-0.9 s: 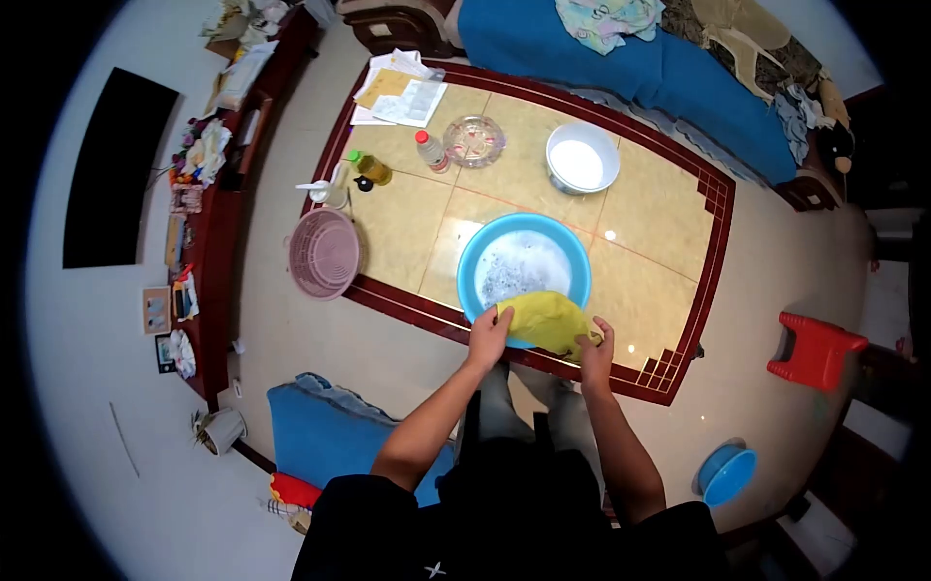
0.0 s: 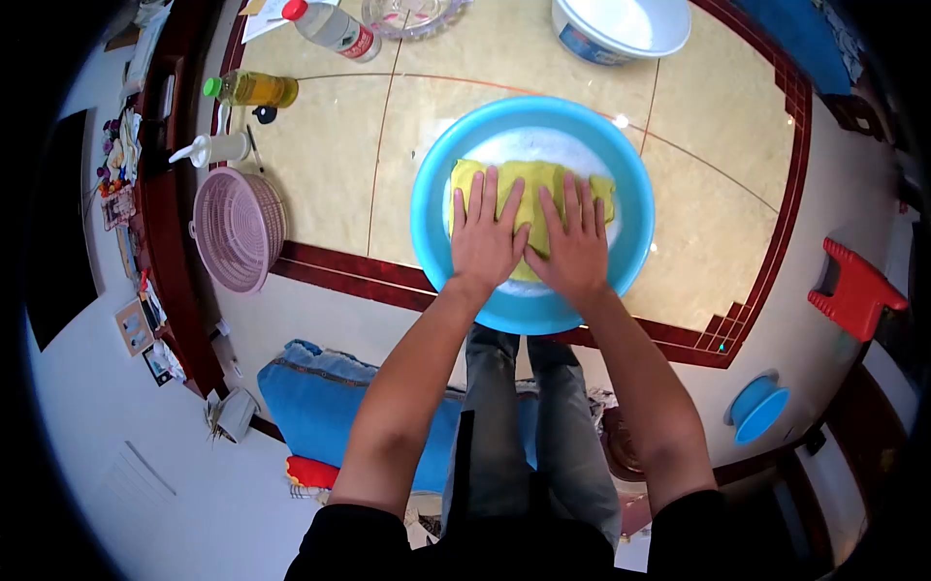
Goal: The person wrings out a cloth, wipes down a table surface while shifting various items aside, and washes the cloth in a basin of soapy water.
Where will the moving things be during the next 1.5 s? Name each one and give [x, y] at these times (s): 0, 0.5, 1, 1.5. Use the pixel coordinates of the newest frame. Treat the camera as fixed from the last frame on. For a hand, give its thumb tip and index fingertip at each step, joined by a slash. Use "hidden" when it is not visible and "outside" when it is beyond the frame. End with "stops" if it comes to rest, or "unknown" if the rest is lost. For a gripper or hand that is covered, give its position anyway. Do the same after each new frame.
yellow cloth: [531, 208] [535, 210] [531, 219] [527, 250]
left hand: [526, 224]/[519, 181] [533, 223]/[522, 179] [521, 239]/[508, 248] [493, 259]/[496, 262]
right hand: [530, 244]/[544, 188] [531, 240]/[543, 186] [551, 257]/[552, 242] [551, 261]/[554, 264]

